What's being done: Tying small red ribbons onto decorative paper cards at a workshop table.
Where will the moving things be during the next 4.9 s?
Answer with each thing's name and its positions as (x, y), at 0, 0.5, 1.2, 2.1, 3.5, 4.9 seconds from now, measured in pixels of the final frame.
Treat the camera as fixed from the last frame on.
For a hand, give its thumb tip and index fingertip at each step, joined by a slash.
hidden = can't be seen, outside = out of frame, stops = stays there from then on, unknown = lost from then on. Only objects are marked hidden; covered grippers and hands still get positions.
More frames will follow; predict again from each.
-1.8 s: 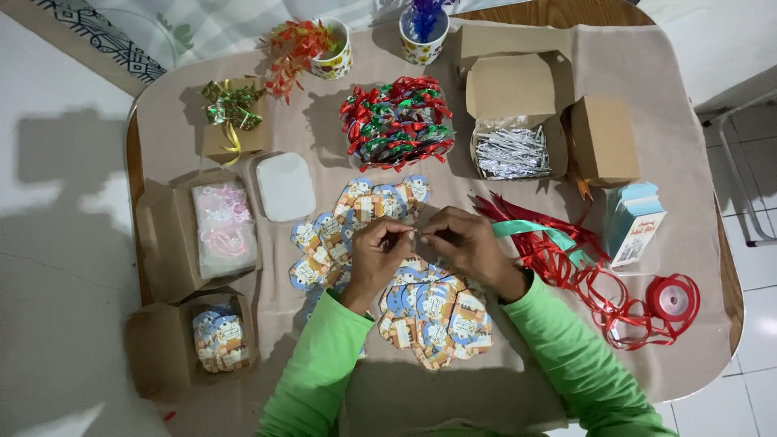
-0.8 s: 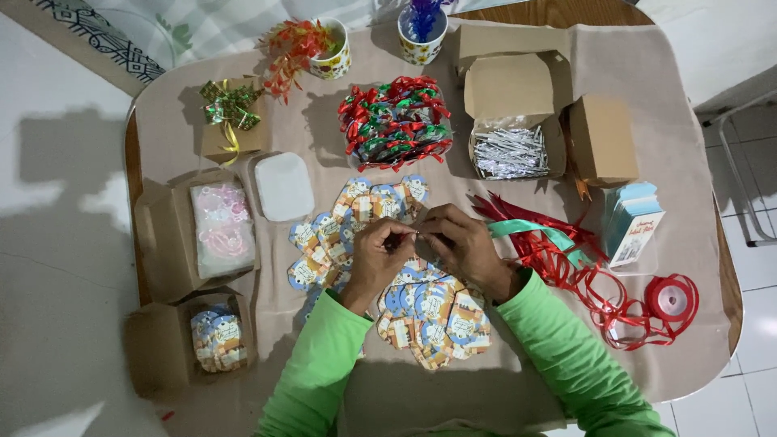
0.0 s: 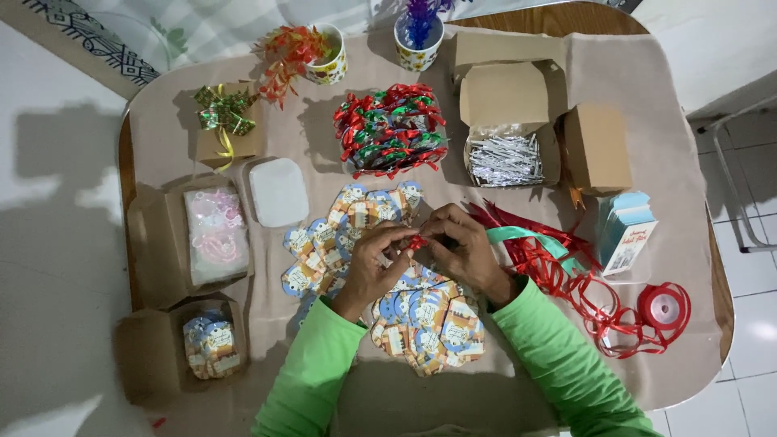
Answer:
small red ribbon bow: (415, 243) (415, 243) (418, 240) (394, 226) (399, 228) (414, 236)
decorative paper card: hidden hidden hidden (403, 245) (412, 243) (421, 265)
left hand: (410, 250)/(419, 230) (417, 251)/(417, 233) (411, 240)/(413, 233) (390, 225)/(394, 224) (398, 231)/(395, 232) (405, 245)/(401, 242)
right hand: (422, 238)/(421, 234) (421, 240)/(420, 235) (422, 239)/(415, 236) (391, 262)/(400, 236) (420, 238)/(426, 223) (440, 232)/(424, 225)

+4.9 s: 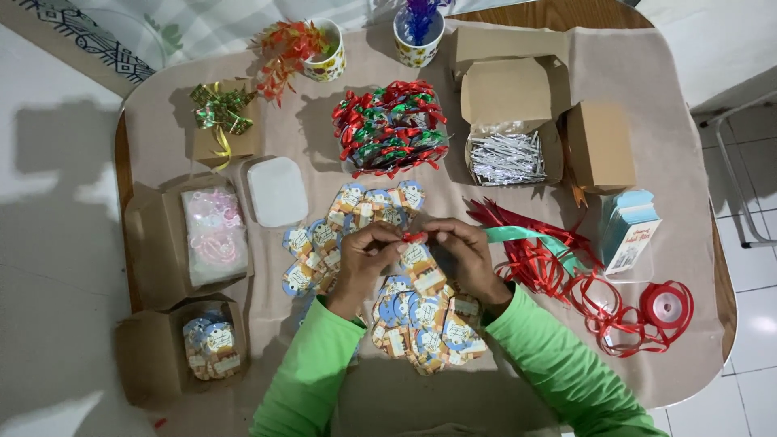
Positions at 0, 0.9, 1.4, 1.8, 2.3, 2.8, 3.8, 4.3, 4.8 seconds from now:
small red ribbon bow: (414, 237) (415, 239) (415, 236) (414, 235) (412, 234) (418, 240) (408, 243) (412, 242) (423, 257)
decorative paper card: (421, 266) (424, 270) (423, 269) (426, 267) (426, 266) (431, 269) (415, 277) (426, 275) (434, 286)
left hand: (406, 245)/(402, 243) (408, 247)/(407, 244) (411, 242)/(406, 245) (409, 243)/(405, 244) (410, 243)/(404, 242) (411, 245)/(407, 245) (404, 250)/(401, 250) (409, 249)/(403, 245) (415, 260)/(406, 257)
right hand: (441, 232)/(424, 226) (411, 258)/(410, 240) (416, 247)/(411, 237) (418, 248)/(412, 241) (425, 275)/(421, 250) (417, 250)/(417, 254) (416, 257)/(414, 253) (429, 259)/(414, 251) (424, 257)/(417, 256)

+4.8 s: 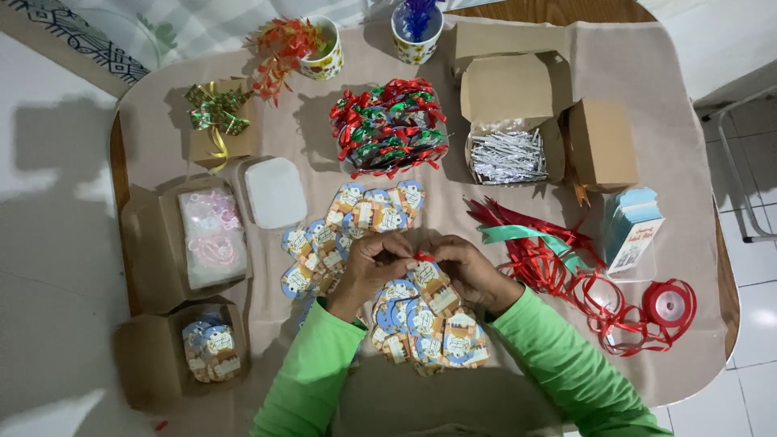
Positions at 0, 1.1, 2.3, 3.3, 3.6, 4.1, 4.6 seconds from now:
small red ribbon bow: (424, 257) (420, 244) (424, 240) (424, 240) (418, 236) (404, 245) (407, 242)
decorative paper card: (435, 286) (435, 273) (431, 267) (431, 269) (428, 263) (418, 255) (415, 244)
left hand: (415, 261)/(407, 258) (410, 250)/(405, 250) (407, 244)/(407, 243) (410, 245)/(408, 245) (407, 244)/(406, 246) (399, 237)/(399, 243) (401, 237)/(401, 239)
right hand: (425, 257)/(418, 256) (419, 265)/(416, 257) (412, 247)/(410, 251) (410, 251)/(415, 258) (416, 244)/(411, 227) (420, 247)/(422, 240) (403, 261)/(410, 240)

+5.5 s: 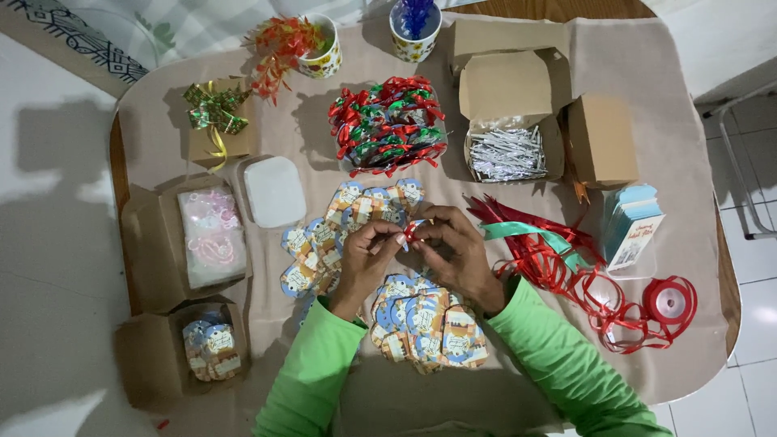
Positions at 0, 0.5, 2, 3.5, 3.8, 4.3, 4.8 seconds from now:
decorative paper card: (419, 238) (420, 234) (420, 242) (412, 257) (413, 259) (414, 252) (417, 250)

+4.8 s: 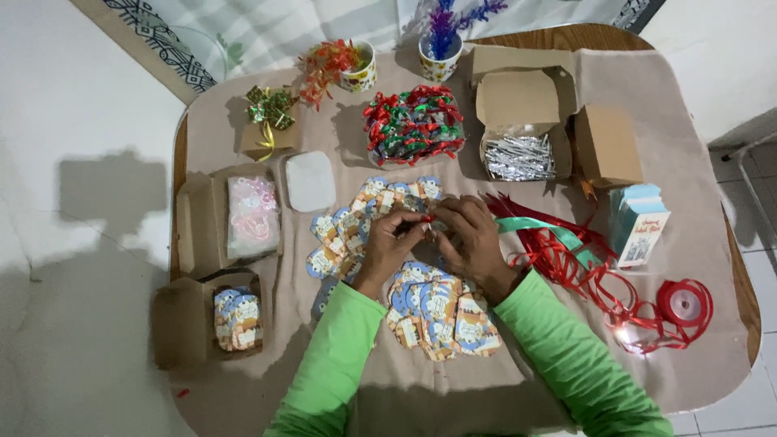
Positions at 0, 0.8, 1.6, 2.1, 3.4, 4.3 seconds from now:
small red ribbon bow: (427, 221) (426, 220) (425, 220) (425, 224) (428, 230) (454, 180)
decorative paper card: (433, 229) (433, 225) (430, 224) (431, 228) (435, 241) (460, 202)
left hand: (425, 225)/(427, 220) (423, 222)/(423, 217) (425, 222)/(425, 216) (425, 226)/(424, 222) (424, 231)/(426, 223) (411, 216)/(422, 218)
right hand: (433, 230)/(430, 209) (429, 232)/(432, 215) (432, 226)/(430, 216) (429, 230)/(431, 225) (431, 233)/(427, 221) (457, 183)/(456, 181)

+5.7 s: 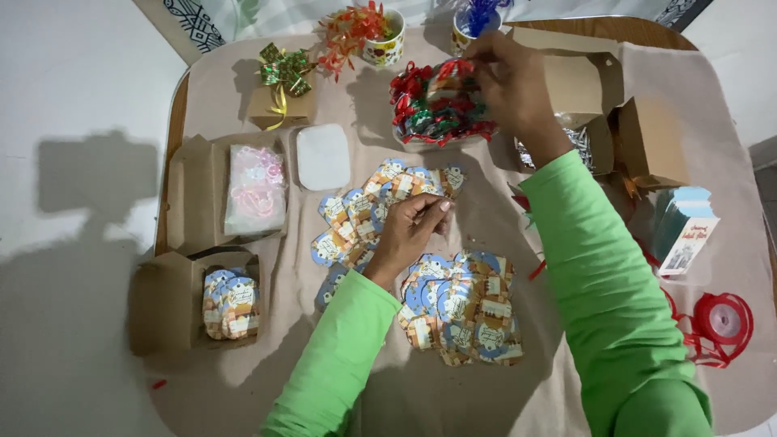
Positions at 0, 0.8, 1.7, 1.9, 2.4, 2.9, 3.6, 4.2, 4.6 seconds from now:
short red ribbon strip: (538, 268) (538, 268) (549, 267) (553, 262) (530, 229) (513, 220) (455, 213) (458, 211) (432, 220)
left hand: (446, 205)/(451, 218) (446, 206)/(454, 211) (452, 211)/(458, 219) (453, 212)/(457, 224) (452, 213)/(457, 220) (451, 214)/(457, 213) (457, 218)/(457, 219) (453, 220)/(458, 216) (433, 207)/(439, 204)
right hand: (481, 66)/(470, 58) (500, 73)/(484, 71) (568, 269)/(562, 255) (572, 262)/(566, 263) (546, 235)/(537, 228) (518, 209)/(515, 196) (460, 188)/(461, 185) (470, 187)/(476, 170) (451, 213)/(446, 205)

